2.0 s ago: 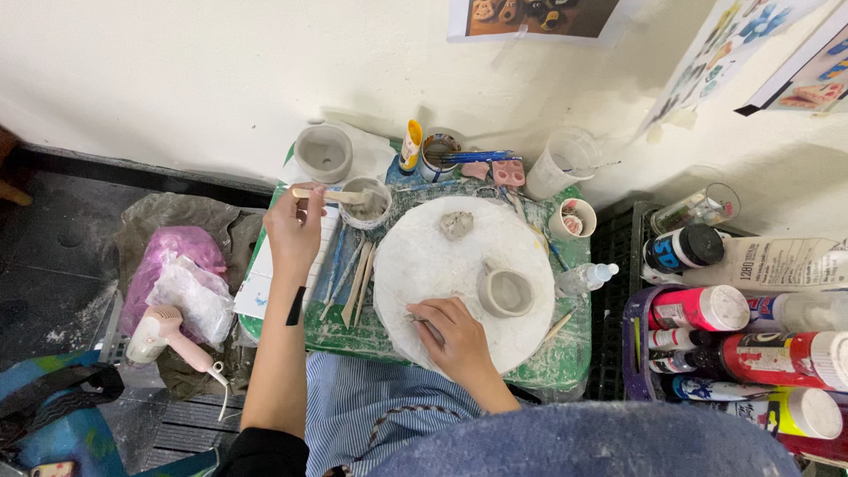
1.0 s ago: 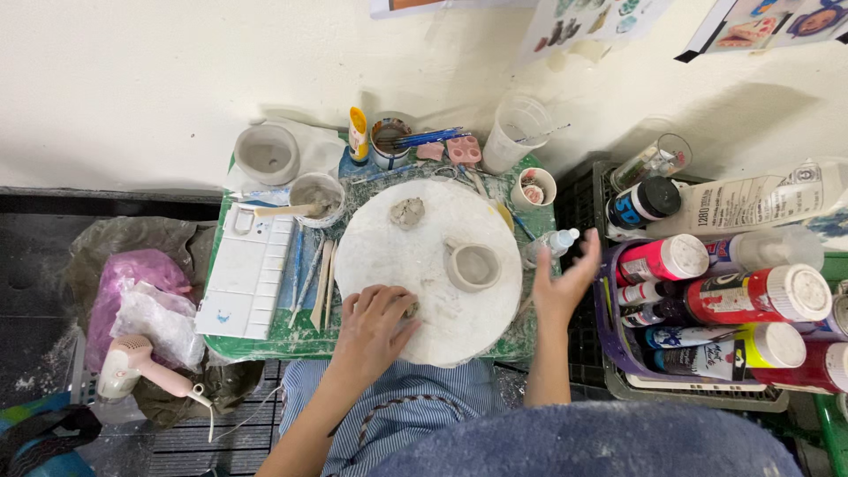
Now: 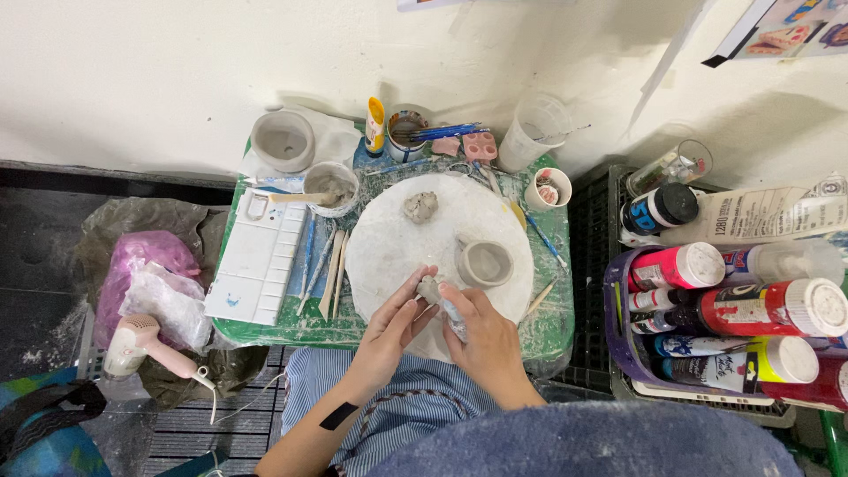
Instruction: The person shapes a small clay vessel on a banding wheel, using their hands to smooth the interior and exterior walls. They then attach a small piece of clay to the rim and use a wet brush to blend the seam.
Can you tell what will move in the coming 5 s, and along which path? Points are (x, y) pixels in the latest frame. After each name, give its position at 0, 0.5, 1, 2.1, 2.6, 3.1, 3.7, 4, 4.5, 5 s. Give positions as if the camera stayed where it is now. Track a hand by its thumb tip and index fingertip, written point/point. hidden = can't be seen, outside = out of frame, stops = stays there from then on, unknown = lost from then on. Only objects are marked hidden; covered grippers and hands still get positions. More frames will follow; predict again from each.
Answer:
small clear spray bottle: (453, 314) (447, 310) (583, 291) (567, 251) (564, 247) (559, 251) stops
small piece of clay: (428, 288) (427, 292) (417, 297) (403, 277) (416, 283) (405, 280) (387, 280) (384, 286) (397, 283) (401, 290)
left hand: (410, 302)/(425, 269) (413, 308)/(424, 270) (418, 299)/(428, 282) (405, 284)/(420, 263) (425, 295)/(431, 267) (411, 281)/(423, 268) (391, 281)/(402, 258) (386, 286)/(398, 267) (395, 291)/(407, 265) (390, 303)/(389, 265)
right hand: (445, 323)/(447, 285) (443, 322)/(439, 286) (562, 277)/(633, 266) (562, 244)/(603, 238) (553, 241)/(594, 229) (540, 248)/(587, 229) (411, 299)/(418, 281) (415, 294)/(416, 278) (407, 296)/(419, 279) (410, 293)/(406, 276)

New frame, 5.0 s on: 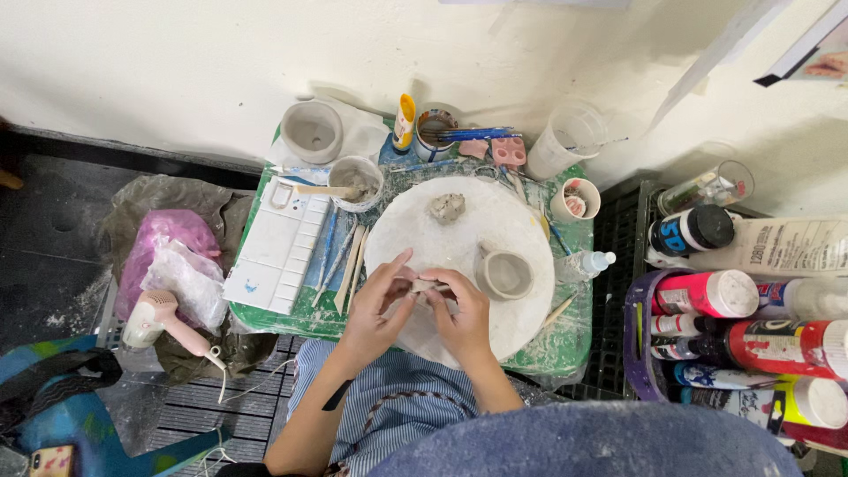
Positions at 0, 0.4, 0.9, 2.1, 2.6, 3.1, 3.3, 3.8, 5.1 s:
left hand: (410, 298)/(412, 260) (412, 295)/(410, 286) (402, 286)/(405, 269) (410, 295)/(407, 269) (416, 299)/(418, 283) (412, 290)/(411, 265) (415, 296)/(418, 276) (418, 305)/(417, 275) (427, 309)/(423, 278)
right hand: (430, 290)/(427, 273) (428, 290)/(424, 279) (420, 303)/(423, 284) (422, 303)/(423, 274) (435, 292)/(431, 283) (429, 302)/(433, 290) (432, 300)/(443, 294) (431, 306)/(430, 283) (437, 294)/(433, 279)

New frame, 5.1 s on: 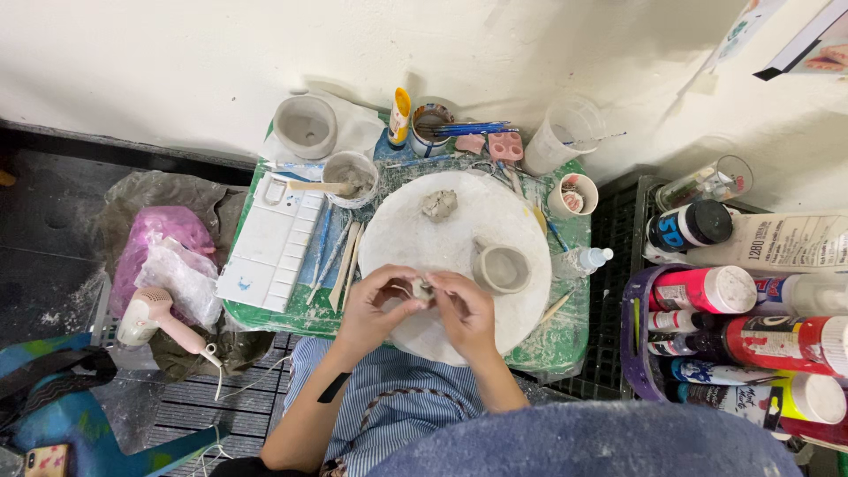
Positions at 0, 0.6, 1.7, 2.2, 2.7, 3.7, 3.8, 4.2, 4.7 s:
small piece of clay: (421, 289) (416, 289) (414, 293) (401, 277) (428, 296) (418, 294) (419, 293) (412, 298) (407, 275)
left hand: (424, 308)/(420, 276) (422, 297)/(420, 282) (419, 304)/(419, 283) (411, 289)/(408, 267) (415, 299)/(422, 283) (418, 302)/(413, 283) (418, 301)/(414, 287) (422, 306)/(417, 289) (413, 289)/(414, 262)
right hand: (435, 292)/(430, 278) (433, 297)/(429, 283) (437, 296)/(438, 289) (440, 299)/(451, 294) (431, 305)/(442, 291) (429, 300)/(431, 288) (432, 297)/(435, 286) (440, 298)/(456, 295) (451, 318)/(458, 311)

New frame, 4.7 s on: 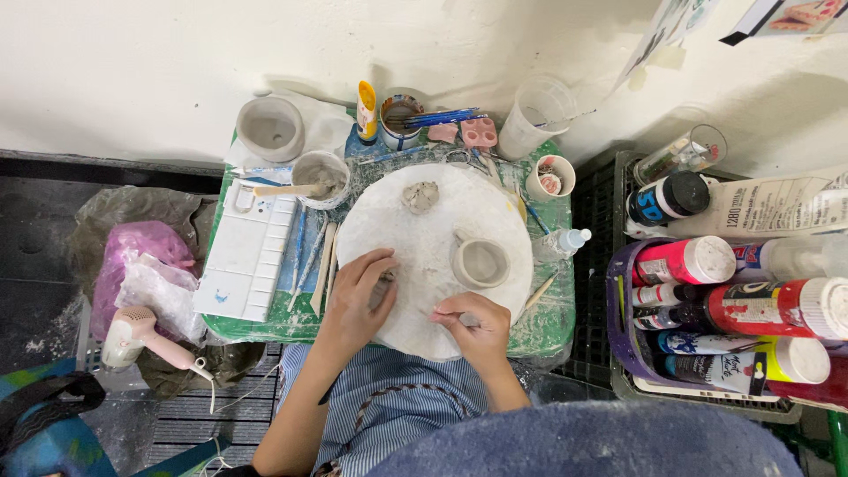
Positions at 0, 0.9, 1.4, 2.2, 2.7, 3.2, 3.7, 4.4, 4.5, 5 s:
small clear spray bottle: (559, 244) (570, 244) (499, 304) (437, 317) (443, 305) (441, 306) (438, 309) (600, 255) (586, 248) (569, 249)
small piece of clay: (388, 274) (395, 267) (393, 269) (401, 284) (423, 278) (418, 281) (415, 282) (413, 267) (420, 277) (413, 277)
left hand: (395, 288)/(394, 261) (381, 285)/(379, 271) (397, 292)/(390, 254) (409, 290)/(397, 287) (408, 297)/(414, 271) (408, 295)/(411, 288) (407, 291)/(410, 288) (400, 279)/(411, 263) (395, 276)/(416, 267) (409, 282)/(417, 268)
right hand: (437, 313)/(443, 306) (553, 250)/(603, 225) (476, 318)/(505, 270) (425, 328)/(427, 278) (426, 313)/(440, 271) (426, 312)/(438, 277) (424, 318)/(436, 278) (576, 249)/(644, 236) (567, 245)/(626, 231) (576, 253)/(640, 252)

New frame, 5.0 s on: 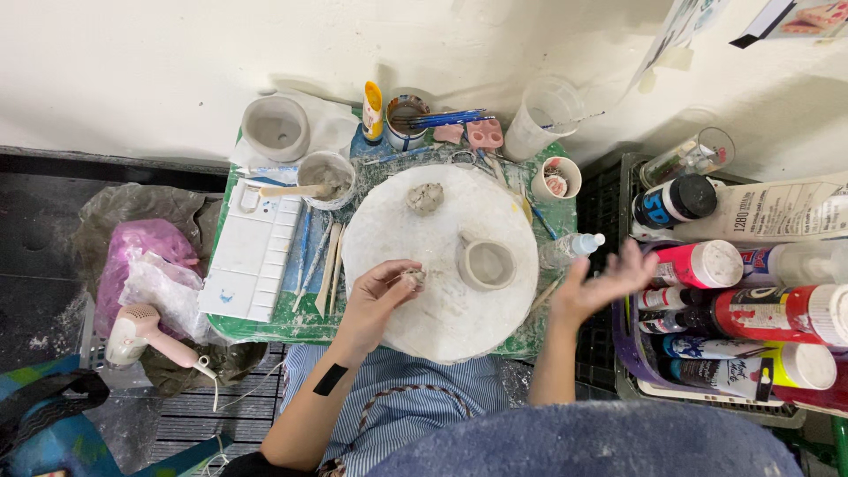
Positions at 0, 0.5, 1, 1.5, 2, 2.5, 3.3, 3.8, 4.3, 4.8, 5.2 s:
small piece of clay: (413, 277) (419, 281) (407, 277) (403, 272) (416, 285) (409, 285) (381, 312) (382, 315) (447, 305) (437, 302) (440, 300)
left hand: (409, 282)/(417, 268) (422, 293)/(425, 272) (410, 286)/(412, 265) (406, 283)/(412, 260) (412, 299)/(421, 271) (407, 292)/(413, 277) (369, 318)/(383, 299) (376, 317)/(374, 311) (422, 329)/(421, 303) (432, 314)/(423, 300) (429, 318)/(428, 297)
right hand: (577, 253)/(642, 251) (448, 298)/(455, 273) (469, 295)/(460, 285) (453, 294)/(459, 290) (426, 291)/(433, 267) (420, 290)/(421, 276) (383, 320)/(390, 298) (381, 330)/(382, 297) (456, 304)/(447, 292) (444, 307)/(431, 275) (445, 307)/(435, 291)

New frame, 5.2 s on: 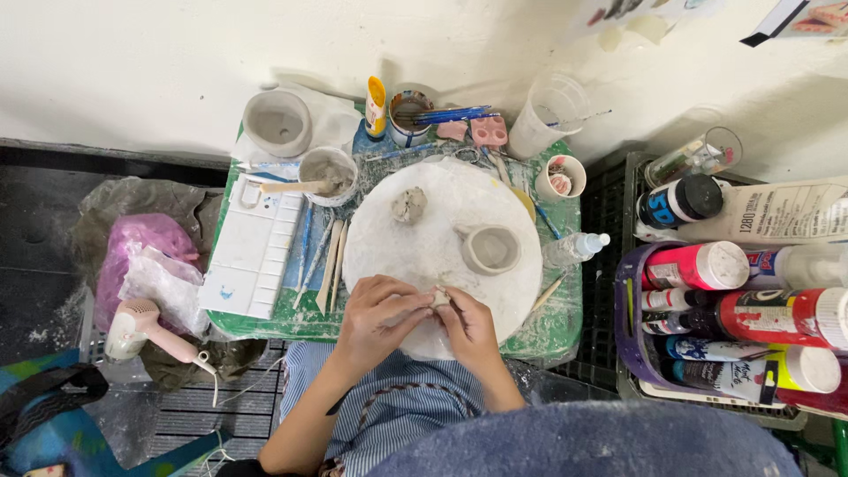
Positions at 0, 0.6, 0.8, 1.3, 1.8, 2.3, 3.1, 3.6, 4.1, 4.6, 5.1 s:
small piece of clay: (440, 298) (433, 302) (433, 302) (425, 302) (418, 309) (393, 294) (410, 245) (412, 231) stops
small clay cup with handle: (492, 248) (492, 248) (492, 248) (492, 248) (492, 248) (492, 248) (492, 248) (472, 287) (478, 279) (481, 273) (476, 270)
left hand: (428, 316)/(428, 295) (428, 310)/(430, 291) (425, 309)/(426, 298) (420, 317)/(423, 287) (421, 318)/(419, 295) (403, 290)/(400, 277) (400, 245)/(403, 225) (447, 277)/(459, 250) (450, 282)/(460, 244) (455, 280)/(463, 240) (457, 284)/(458, 239)
right hand: (444, 305)/(435, 288) (435, 306)/(426, 288) (433, 303)/(427, 296) (438, 309)/(426, 271) (437, 306)/(435, 295) (452, 304)/(450, 296) (485, 320)/(481, 308) (506, 306)/(514, 291) (519, 284)/(525, 273) (492, 271)/(491, 256) (487, 269)/(491, 254)

